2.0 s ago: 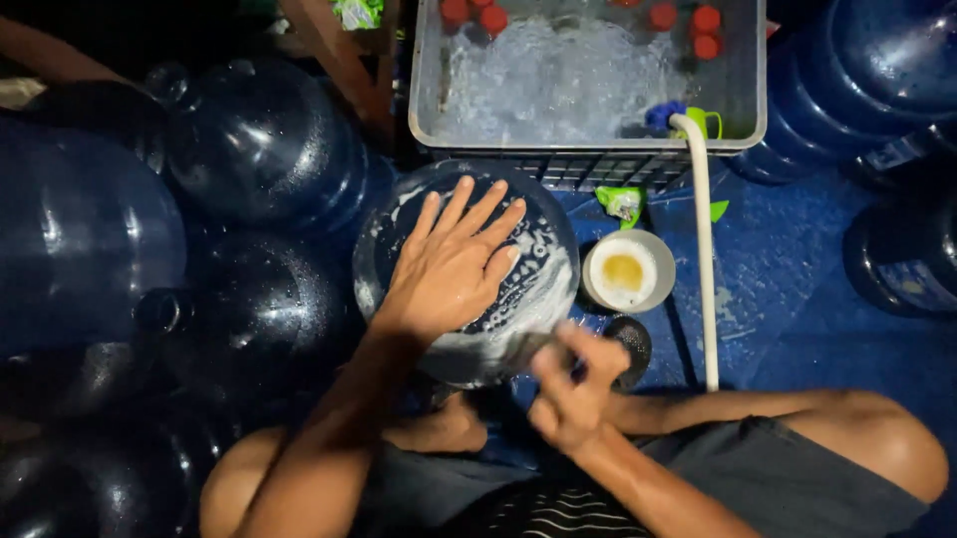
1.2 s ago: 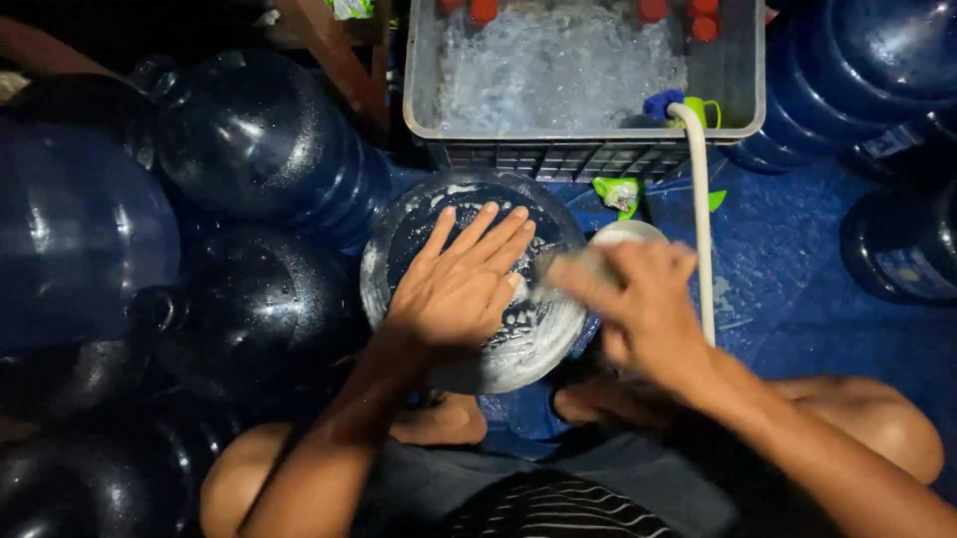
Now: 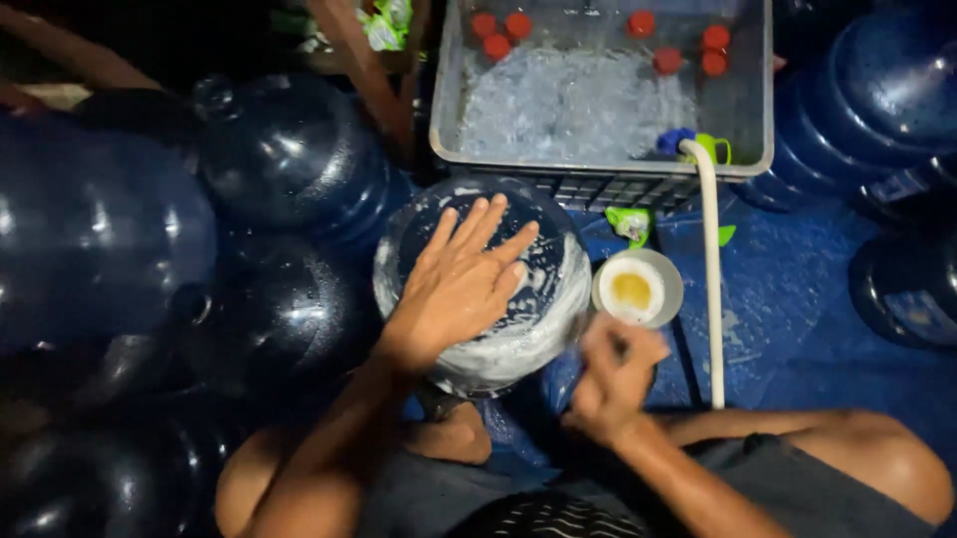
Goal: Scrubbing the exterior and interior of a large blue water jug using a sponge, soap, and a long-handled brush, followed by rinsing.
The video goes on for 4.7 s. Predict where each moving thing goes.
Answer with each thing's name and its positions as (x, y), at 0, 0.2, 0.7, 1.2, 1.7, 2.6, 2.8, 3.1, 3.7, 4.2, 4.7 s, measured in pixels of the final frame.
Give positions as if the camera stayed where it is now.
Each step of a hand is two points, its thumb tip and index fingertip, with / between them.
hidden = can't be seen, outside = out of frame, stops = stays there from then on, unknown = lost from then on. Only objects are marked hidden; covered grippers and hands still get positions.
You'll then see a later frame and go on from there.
large blue water jug: (481, 285) (495, 300) (505, 309) (513, 311) (531, 310) (539, 329) (515, 315) (532, 321) (467, 308) (498, 270) (474, 263)
scrubbing sponge: (588, 332) (608, 240) (618, 256) (504, 268) (557, 220) (483, 304) (569, 259) (568, 233) (585, 307) (588, 259) (512, 334)
left hand: (513, 266)/(531, 226) (534, 309)/(532, 249) (459, 308)/(423, 242) (469, 285)/(455, 229) (452, 263)/(463, 228) (465, 269)/(484, 237) (435, 264)/(452, 227) (456, 260)/(478, 227) (533, 277)/(467, 201) (541, 269)/(514, 202) (517, 226)/(483, 185)
right hand: (580, 363)/(580, 326) (608, 269)/(616, 225) (619, 281)/(632, 255) (556, 300)/(514, 265) (594, 287)/(565, 218) (544, 354)/(490, 295) (621, 315)/(584, 246) (599, 310)/(579, 227) (585, 336)/(598, 302) (602, 298)/(598, 256) (513, 372)/(512, 335)

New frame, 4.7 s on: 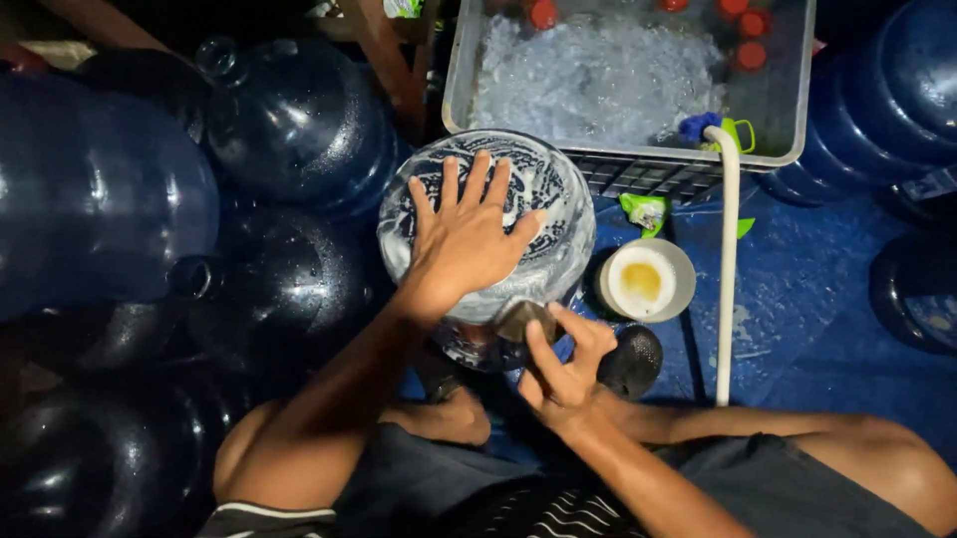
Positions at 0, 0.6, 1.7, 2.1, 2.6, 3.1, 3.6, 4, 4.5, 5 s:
large blue water jug: (487, 247) (487, 258) (483, 268) (485, 268) (481, 267) (481, 265) (476, 268) (477, 265) (483, 278) (478, 275)
scrubbing sponge: (525, 321) (605, 244) (569, 322) (593, 309) (597, 252) (559, 297) (576, 292) (543, 330) (605, 271) (583, 323)
left hand: (533, 209)/(498, 165) (537, 242)/(507, 188) (522, 272)/(525, 227) (514, 284)/(535, 241) (510, 288)/(527, 251) (504, 279)/(511, 231) (502, 275)/(508, 228) (501, 278)/(510, 238) (506, 298)/(510, 241) (502, 298)/(508, 245)
right hand: (524, 360)/(524, 322) (597, 276)/(618, 240) (559, 348)/(572, 321) (603, 333)/(587, 307) (600, 285)/(608, 240) (602, 323)/(565, 295) (579, 321)/(580, 292) (568, 368)/(544, 324) (604, 314)/(614, 266) (585, 359)/(591, 319)

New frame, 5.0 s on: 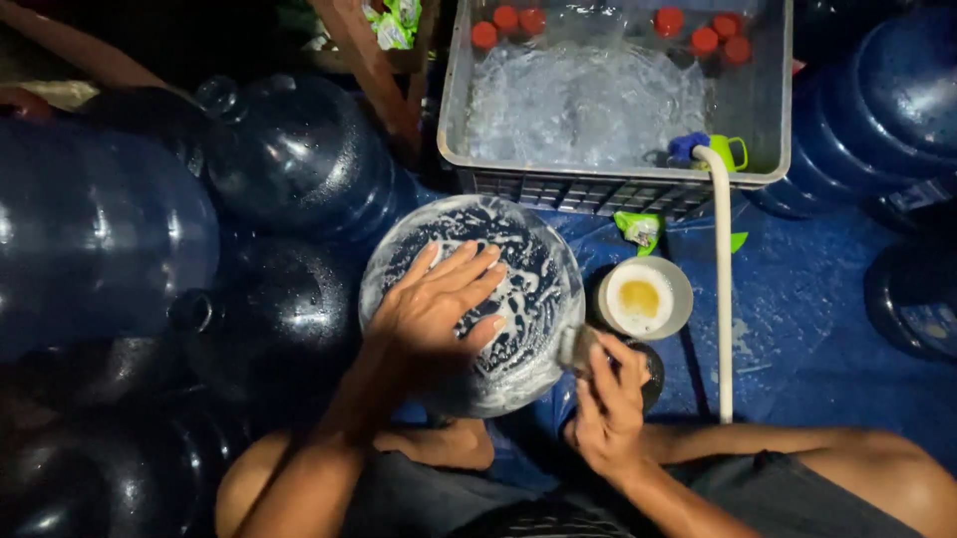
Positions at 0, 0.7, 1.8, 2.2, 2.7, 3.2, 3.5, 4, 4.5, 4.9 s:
large blue water jug: (471, 305) (508, 330) (524, 349) (464, 309) (512, 309) (530, 319) (520, 314) (527, 312) (489, 296) (523, 298)
scrubbing sponge: (577, 348) (506, 208) (451, 243) (561, 252) (541, 279) (483, 303) (475, 332) (508, 295) (649, 282) (668, 283)
left hand: (495, 328)/(499, 274) (547, 359)/(543, 304) (550, 380)/(562, 321) (492, 331)/(489, 275) (457, 280)/(445, 238) (444, 283)/(466, 243) (434, 281)/(460, 243) (463, 275)/(471, 240) (437, 290)/(399, 231) (456, 300)/(458, 229)
right hand: (580, 384)/(585, 344) (536, 233)/(497, 197) (462, 233)/(438, 238) (584, 303)/(568, 246) (602, 340)/(547, 270) (547, 365)/(484, 294) (538, 416)/(481, 331) (558, 342)/(510, 286) (651, 276)/(643, 274) (631, 305)/(627, 256)

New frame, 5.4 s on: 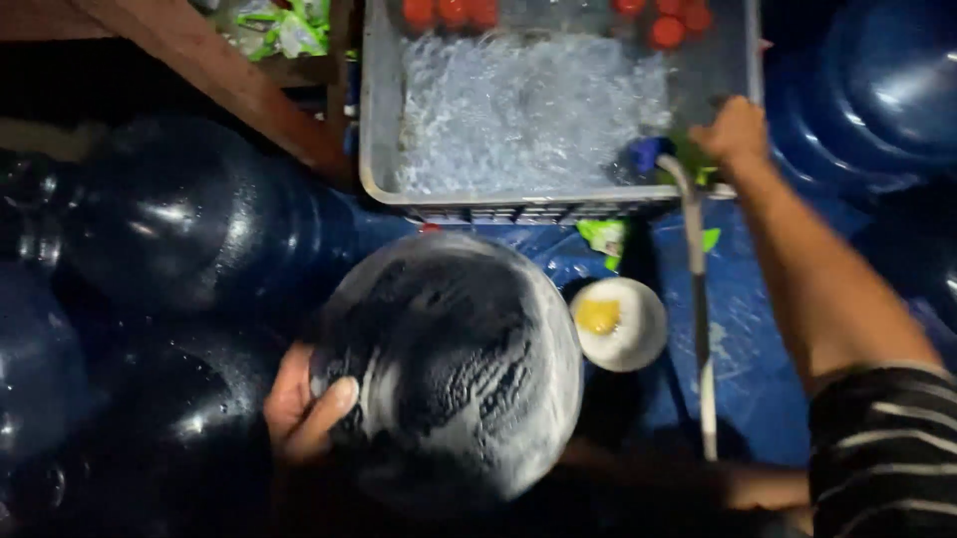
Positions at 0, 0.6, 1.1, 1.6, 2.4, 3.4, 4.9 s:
large blue water jug: (446, 374) (479, 357) (465, 354) (427, 367) (497, 371) (483, 380) (490, 387)
green plastic mug: (692, 155) (609, 137) (540, 143) (523, 229) (591, 266) (569, 245) (573, 253)
left hand: (342, 399)/(346, 361) (400, 392)/(362, 326) (398, 381)/(340, 341) (336, 387)/(299, 339) (509, 365)/(446, 300) (550, 353)/(535, 289) (434, 347)/(418, 293)
right hand: (700, 131)/(716, 108) (633, 136)/(636, 135) (554, 183)/(569, 154) (558, 258)/(551, 253) (610, 304)/(613, 293) (545, 301)/(568, 277) (565, 314)/(562, 308)

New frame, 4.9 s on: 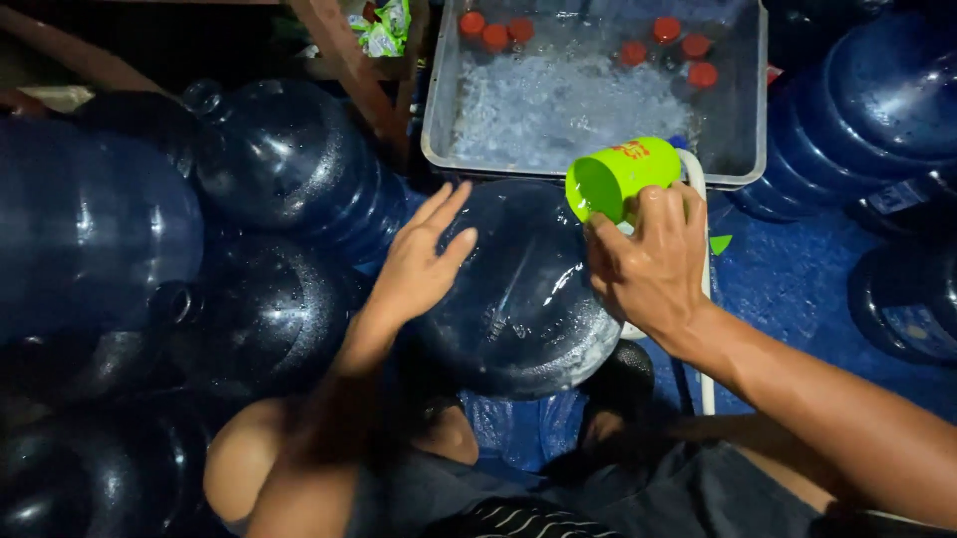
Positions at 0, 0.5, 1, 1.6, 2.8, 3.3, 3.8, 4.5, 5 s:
large blue water jug: (511, 290) (518, 287) (495, 280) (440, 285) (502, 254) (522, 249) (515, 252) (511, 252) (497, 239)
green plastic mug: (622, 178) (625, 176) (627, 180) (602, 172) (591, 172) (626, 127) (639, 154) (649, 169) (588, 160)
left hand: (468, 235)/(467, 186) (546, 306)/(474, 238) (530, 273)/(518, 217) (477, 340)/(469, 246) (529, 256)/(523, 214) (534, 265)/(528, 230) (482, 265)/(411, 230) (483, 290)/(490, 245) (488, 224)/(430, 175)
right hand: (599, 229)/(596, 221) (588, 235)/(613, 226) (583, 223)/(581, 207) (611, 177)/(618, 134) (587, 216)/(596, 160) (594, 172)/(629, 110) (590, 204)/(669, 148) (585, 232)/(663, 166) (563, 220)/(583, 154)

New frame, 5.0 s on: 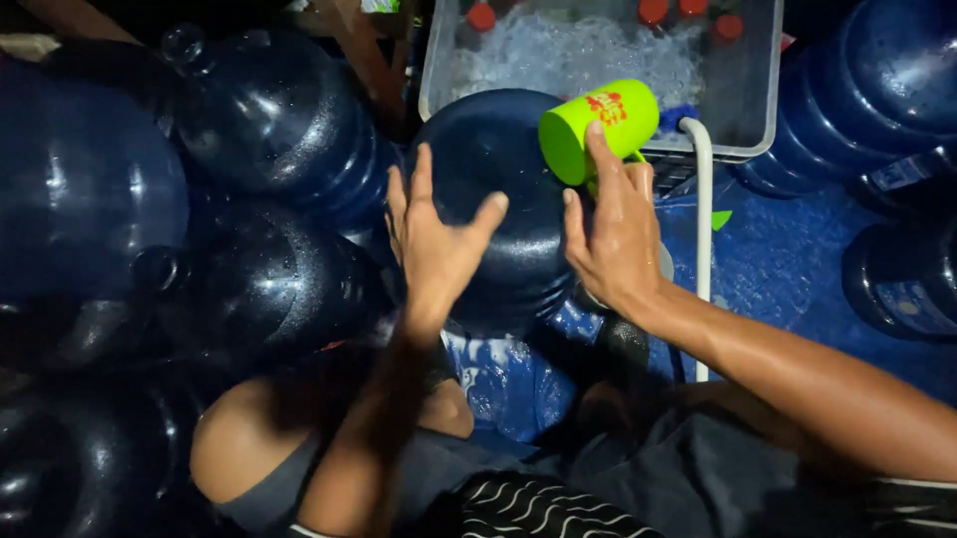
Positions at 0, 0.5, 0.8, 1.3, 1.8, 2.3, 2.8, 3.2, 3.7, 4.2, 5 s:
large blue water jug: (501, 212) (517, 199) (522, 197) (509, 188) (512, 212) (531, 242) (568, 257) (560, 254) (483, 209) (483, 196) (482, 186)
green plastic mug: (600, 130) (629, 93) (646, 146) (610, 95) (621, 113) (617, 138) (670, 128) (670, 113) (606, 89) (544, 76) (581, 75)
left hand: (490, 197)/(430, 144) (505, 255)/(484, 192) (477, 224)/(482, 198) (466, 194)/(457, 153) (473, 220)/(409, 162) (429, 274)/(431, 230) (426, 278)/(442, 257) (313, 202)/(341, 197) (525, 173)/(492, 146) (550, 134)/(533, 107) (539, 106)/(514, 102)
right hand: (570, 193)/(595, 122) (642, 102)/(648, 73) (618, 155)/(622, 153) (628, 116)/(633, 71) (628, 169)/(620, 111) (614, 144)/(620, 146) (700, 145)/(683, 171) (717, 126)/(698, 98) (597, 111)/(601, 107) (560, 90)/(558, 46) (585, 90)/(582, 74)

